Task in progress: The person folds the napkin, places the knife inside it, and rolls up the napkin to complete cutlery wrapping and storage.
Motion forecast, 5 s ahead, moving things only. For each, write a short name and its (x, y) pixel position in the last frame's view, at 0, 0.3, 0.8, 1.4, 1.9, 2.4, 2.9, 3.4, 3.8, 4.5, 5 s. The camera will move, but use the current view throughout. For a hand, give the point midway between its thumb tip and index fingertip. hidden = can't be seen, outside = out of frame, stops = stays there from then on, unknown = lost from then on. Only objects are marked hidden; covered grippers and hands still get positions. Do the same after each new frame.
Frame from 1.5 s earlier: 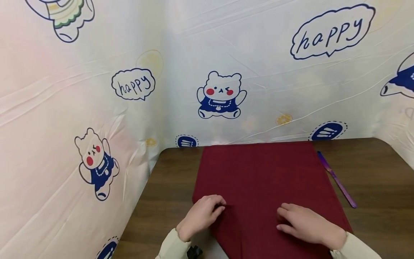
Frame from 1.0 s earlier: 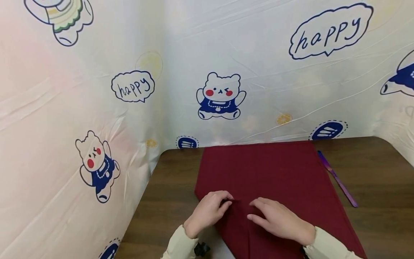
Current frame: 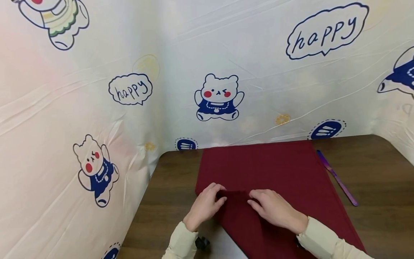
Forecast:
dark red cloth napkin: (269, 189) (270, 188) (267, 191) (272, 190) (278, 189) (283, 186) (286, 183) (288, 181) stops
left hand: (220, 196) (213, 192) (209, 190) (212, 193) (216, 186) (222, 185) (229, 183) (232, 183) (235, 184) (238, 183) (238, 184)
right hand: (244, 205) (248, 197) (253, 183) (264, 170) (273, 161) (283, 152) (292, 145) (298, 140) (303, 140) (302, 137) (306, 147)

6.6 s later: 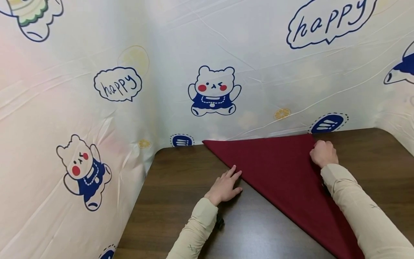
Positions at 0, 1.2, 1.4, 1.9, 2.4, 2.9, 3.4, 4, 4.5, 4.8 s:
dark red cloth napkin: (290, 178) (290, 178) (290, 178) (290, 179) (288, 179) (285, 181) (278, 183) (278, 183) (272, 185) (270, 186)
left hand: (236, 180) (236, 181) (236, 181) (234, 181) (234, 184) (232, 188) (227, 186) (220, 185) (218, 191) (217, 192)
right hand: (310, 151) (298, 159) (297, 162) (296, 164) (295, 167) (292, 170) (288, 170) (286, 170) (283, 172) (280, 186)

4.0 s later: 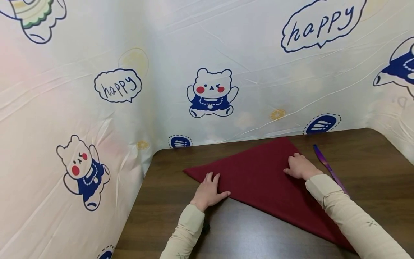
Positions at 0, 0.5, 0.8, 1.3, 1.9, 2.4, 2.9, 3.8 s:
dark red cloth napkin: (274, 182) (269, 184) (267, 185) (266, 186) (263, 188) (260, 190) stops
left hand: (218, 184) (216, 190) (216, 192) (213, 194) (214, 197) (210, 205) (204, 208) (184, 208)
right hand: (282, 169) (279, 172) (277, 184) (282, 208) (283, 207) (279, 207) (277, 209) (282, 210)

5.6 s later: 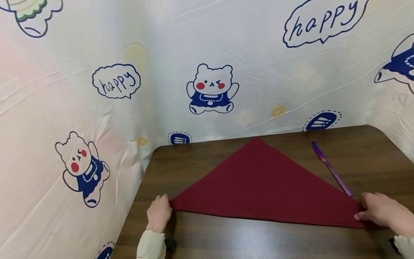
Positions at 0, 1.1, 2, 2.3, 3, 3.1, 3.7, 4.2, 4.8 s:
left hand: (161, 206) (155, 211) (155, 214) (155, 212) (184, 207) stops
right hand: (355, 215) (357, 206) (347, 191) (341, 185) stops

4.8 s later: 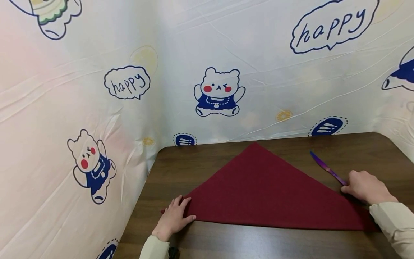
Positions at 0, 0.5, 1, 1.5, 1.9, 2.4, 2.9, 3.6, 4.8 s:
iridescent purple table knife: (335, 175) (336, 174) (335, 171) (325, 172) (309, 175) (292, 183) (285, 187) (279, 202) (271, 210)
right hand: (344, 189) (344, 188) (342, 188) (334, 190) (320, 192) (306, 197) (300, 201) (293, 210) (285, 215)

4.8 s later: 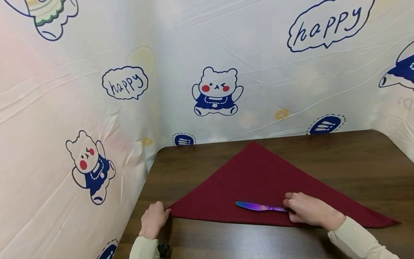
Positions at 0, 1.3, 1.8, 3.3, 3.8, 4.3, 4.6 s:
iridescent purple table knife: (270, 209) (266, 214) stops
right hand: (284, 214) (278, 218) (276, 218) (273, 218) (275, 218) (277, 218) (298, 214)

